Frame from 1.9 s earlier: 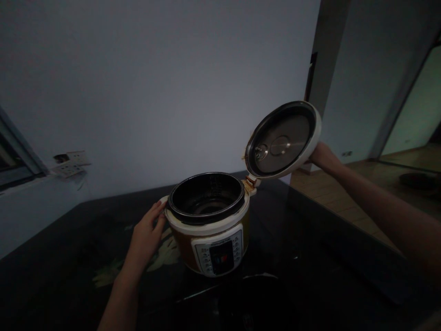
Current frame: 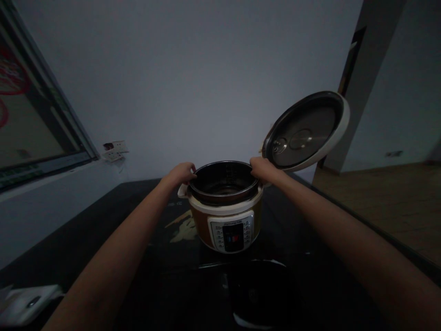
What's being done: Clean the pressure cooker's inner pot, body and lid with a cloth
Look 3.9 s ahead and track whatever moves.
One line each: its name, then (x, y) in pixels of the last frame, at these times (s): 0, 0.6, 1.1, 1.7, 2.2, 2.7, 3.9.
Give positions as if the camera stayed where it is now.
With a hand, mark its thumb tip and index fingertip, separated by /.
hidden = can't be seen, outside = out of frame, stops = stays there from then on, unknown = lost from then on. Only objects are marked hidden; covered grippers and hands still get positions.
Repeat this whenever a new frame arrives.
pressure cooker inner pot: (223, 183) (223, 176) (224, 157) (208, 167) outside outside outside
left hand: (195, 178)/(196, 173) (193, 167)/(193, 164) (190, 144)/(191, 139) (142, 147)/(149, 122) (36, 312)/(56, 220) outside/(111, 282) (126, 300)/(135, 263)
right hand: (254, 171)/(251, 167) (254, 160)/(252, 159) (257, 137)/(255, 137) (261, 138)/(248, 119) (264, 251)/(239, 206) (242, 299)/(222, 265) (228, 278)/(213, 257)

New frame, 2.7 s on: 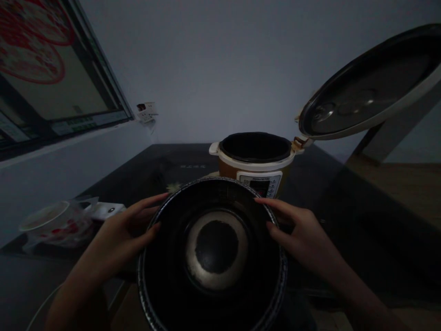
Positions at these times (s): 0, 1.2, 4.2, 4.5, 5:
pressure cooker inner pot: (214, 252) (210, 239) (210, 235) (203, 224) (203, 224)
black cloth with white edge: (280, 234) (280, 234) (291, 231) (243, 236) (231, 232)
left hand: (169, 225)/(170, 196) (177, 212)/(178, 194) (178, 245)/(170, 217) (235, 255)/(227, 213) (215, 228)/(214, 209)
right hand: (270, 222)/(253, 200) (254, 215)/(241, 200) (305, 236)/(293, 214) (263, 241)/(253, 211) (243, 225)/(250, 196)

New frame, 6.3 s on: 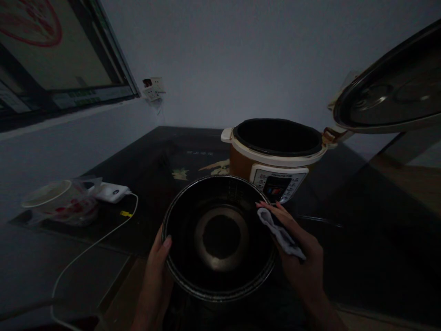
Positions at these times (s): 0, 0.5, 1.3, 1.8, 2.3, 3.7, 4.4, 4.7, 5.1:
pressure cooker inner pot: (220, 237) (220, 233) (217, 233) (212, 226) hidden (214, 217) (213, 218) (212, 218) (209, 217)
black cloth with white edge: (277, 236) (271, 250) (271, 261) (241, 252) (236, 243) (204, 266) (194, 248) (201, 262) (208, 252)
left hand: (173, 229)/(172, 214) (179, 236)/(171, 218) (186, 248)/(166, 210) (181, 251)/(161, 213) unknown
right hand: (272, 232)/(264, 212) (276, 252)/(259, 224) (272, 263)/(254, 240) (244, 255)/(231, 241) (255, 245)/(228, 232) (191, 311)/(188, 268) (187, 271)/(176, 249) (194, 304)/(187, 264) (191, 312)/(193, 251)

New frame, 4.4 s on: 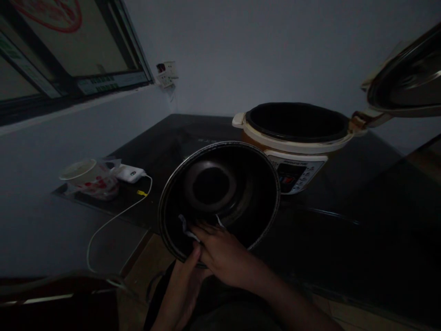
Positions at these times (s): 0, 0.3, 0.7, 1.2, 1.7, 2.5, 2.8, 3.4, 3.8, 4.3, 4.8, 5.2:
pressure cooker inner pot: (219, 201) (219, 202) (216, 201) (217, 196) (217, 198) (230, 205) (220, 203) (200, 194) (204, 191) (208, 191) (209, 193) (215, 195)
black cloth with white edge: (200, 227) (206, 239) (213, 232) (222, 227) (220, 225) (242, 211) (208, 219) (215, 235) (225, 224) (195, 233) (243, 187) (206, 215)
left hand: (199, 241)/(198, 226) (196, 244)/(198, 230) (199, 243)/(199, 232) (205, 236)/(183, 216) (203, 236)/(176, 219) (199, 237)/(172, 219) (190, 232)/(165, 214) (172, 218)/(147, 197) (174, 212)/(150, 192) (176, 213)/(152, 193) (180, 212)/(156, 190) (184, 214)/(164, 187)
right hand: (193, 246)/(184, 226) (198, 273)/(194, 240) (195, 280)/(199, 230) (217, 240)/(207, 226) (208, 272)/(210, 224) (231, 233)/(228, 214) (194, 239)/(192, 218) (208, 254)/(198, 235) (217, 239)/(214, 227) (187, 252)/(181, 229) (238, 205)/(239, 194) (198, 229)/(197, 220)

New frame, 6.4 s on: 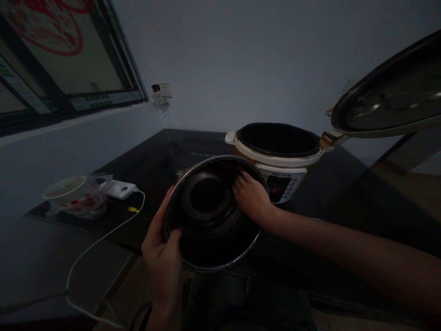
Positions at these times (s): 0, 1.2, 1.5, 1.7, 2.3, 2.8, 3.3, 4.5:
black cloth with white edge: (238, 184) (244, 224) (249, 182) (253, 191) (200, 246) (234, 227) (239, 179) (194, 189)
right hand: (237, 193)/(231, 186) (241, 243)/(235, 230) (257, 197)/(245, 186) (255, 210)/(248, 199) (191, 265)/(184, 251) (227, 246)/(224, 232) (250, 192)/(235, 182) (206, 177)/(196, 169)

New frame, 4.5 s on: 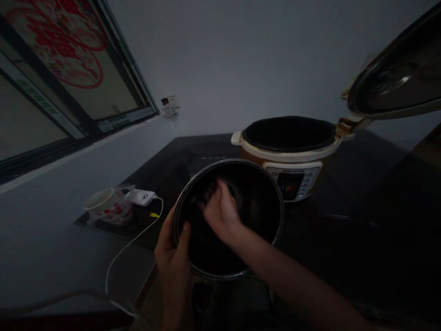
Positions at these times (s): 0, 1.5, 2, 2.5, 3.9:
black cloth with white edge: (203, 193) (186, 212) (186, 228) (199, 192) (205, 185)
left hand: (189, 220)/(176, 204) (158, 232)/(171, 207) (157, 232)/(173, 206) (193, 237)/(172, 208) (193, 238)/(174, 209)
right hand: (214, 180)/(204, 173) (194, 231)/(178, 203) (194, 240)/(181, 214) (200, 183)/(196, 178) (202, 189)/(206, 172)

